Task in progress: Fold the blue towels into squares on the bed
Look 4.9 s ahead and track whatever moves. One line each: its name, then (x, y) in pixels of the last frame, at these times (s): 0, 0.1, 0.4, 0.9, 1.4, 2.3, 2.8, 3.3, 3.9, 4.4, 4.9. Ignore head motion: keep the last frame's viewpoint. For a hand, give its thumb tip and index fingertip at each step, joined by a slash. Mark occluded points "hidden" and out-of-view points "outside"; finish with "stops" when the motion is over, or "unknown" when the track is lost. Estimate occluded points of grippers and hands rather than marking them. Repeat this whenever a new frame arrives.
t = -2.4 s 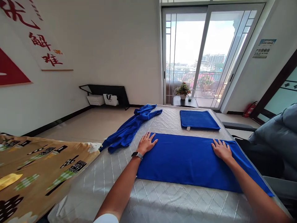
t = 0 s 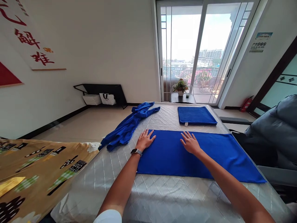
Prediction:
right hand: (181, 140)/(181, 134) (181, 141)/(181, 135) (209, 139)/(209, 134) (194, 139)/(194, 133) (208, 148)/(212, 141) (187, 161)/(189, 150) (240, 175)/(237, 165) (191, 155)/(191, 146) (228, 144)/(226, 138) (230, 137)/(229, 134) (231, 136)/(230, 134)

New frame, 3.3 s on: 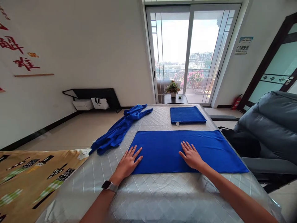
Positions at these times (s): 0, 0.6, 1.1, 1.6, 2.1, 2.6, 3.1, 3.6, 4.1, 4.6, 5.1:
blue towel: (181, 151) (181, 151) (181, 151) (181, 151) (181, 151) (180, 150) (176, 149) (166, 152) (157, 157) (158, 156) (160, 152)
right hand: (180, 152)/(181, 144) (216, 139)/(215, 134) (218, 133)/(218, 130) (218, 132)/(218, 130) (218, 132)/(218, 130) (216, 131)/(217, 131) (208, 123)/(211, 125) (165, 118)/(166, 122) (139, 132)/(138, 129) (138, 131)/(137, 131) (154, 120)/(151, 119)

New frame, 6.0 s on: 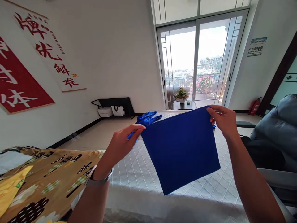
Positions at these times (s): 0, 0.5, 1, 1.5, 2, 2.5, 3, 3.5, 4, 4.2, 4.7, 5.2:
blue towel: (182, 149) (208, 134) (186, 158) (183, 156) (181, 152) (182, 160) (181, 147) (179, 143) (180, 149) stops
left hand: (143, 131)/(144, 129) (183, 144)/(188, 143) (158, 162)/(162, 162) (158, 165)/(158, 166) (155, 164)/(156, 159) (142, 153)/(144, 150) (152, 118)/(152, 120) (156, 147)/(155, 150) (154, 161)/(156, 162) (153, 163)/(156, 163) (153, 166)/(156, 165) (190, 159)/(190, 159)
right hand: (207, 109)/(207, 107) (245, 99)/(245, 97) (176, 139)/(174, 136) (210, 183)/(207, 178) (214, 176)/(209, 170) (231, 171)/(224, 158) (210, 123)/(211, 122) (206, 156)/(204, 156) (209, 170)/(205, 169) (210, 170)/(205, 171) (210, 172)/(205, 173) (196, 158)/(197, 150)

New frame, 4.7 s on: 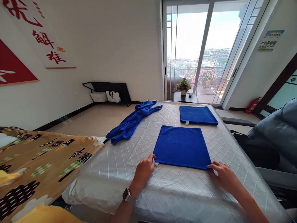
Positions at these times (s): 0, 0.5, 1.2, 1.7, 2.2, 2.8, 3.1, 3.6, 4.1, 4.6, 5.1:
left hand: (153, 159)/(155, 159) (193, 156)/(192, 155) (164, 158)/(160, 147) (167, 148)/(163, 147) (191, 143)/(188, 135) (165, 138)/(161, 132) (164, 138)/(160, 132) (186, 137)/(184, 132) (178, 131)/(176, 127) (169, 129)/(165, 125) (194, 136)/(192, 131)
right hand: (212, 169)/(206, 169) (197, 154)/(198, 145) (197, 154)/(199, 145) (194, 142)/(197, 136) (194, 143)/(197, 137) (194, 138)/(197, 133) (193, 133)/(196, 129) stops

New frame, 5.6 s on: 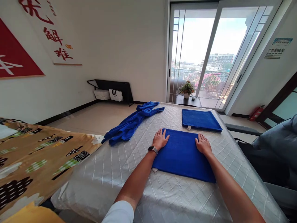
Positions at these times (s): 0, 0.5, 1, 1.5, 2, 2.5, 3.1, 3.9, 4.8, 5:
left hand: (168, 135)/(164, 129) (169, 135)/(166, 130) (169, 135)/(165, 129) (169, 136)/(165, 130) (193, 138)/(189, 133) (173, 133)/(168, 128) (170, 134)/(165, 128) (202, 142)/(199, 136) (170, 137)/(165, 131) (169, 136)/(164, 131)
right hand: (196, 138)/(199, 134) (197, 139)/(200, 134) (195, 139)/(198, 134) (195, 139)/(199, 134) (196, 139)/(199, 135) (195, 139)/(200, 134) (198, 139)/(201, 135) (199, 140)/(201, 135) (197, 145)/(200, 139) (197, 145)/(200, 140)

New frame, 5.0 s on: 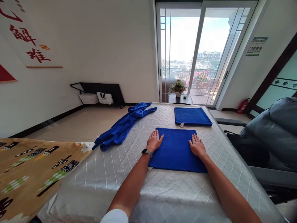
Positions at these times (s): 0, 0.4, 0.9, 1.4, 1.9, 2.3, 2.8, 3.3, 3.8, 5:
left hand: (163, 135)/(158, 130) (183, 142)/(180, 135) (173, 145)/(167, 138) (163, 147)/(157, 140) (164, 147)/(156, 139) (197, 159)/(193, 148) (164, 158)/(158, 147) (163, 158)/(158, 147) (189, 155)/(185, 146) (160, 145)/(154, 138)
right hand: (190, 141)/(193, 135) (190, 141)/(193, 135) (190, 140)/(193, 135) (190, 144)/(192, 136) (190, 152)/(193, 144) (191, 153)/(193, 145) (190, 153)/(193, 144) (189, 158)/(193, 148) (190, 158)/(193, 148) (188, 141)/(192, 135)

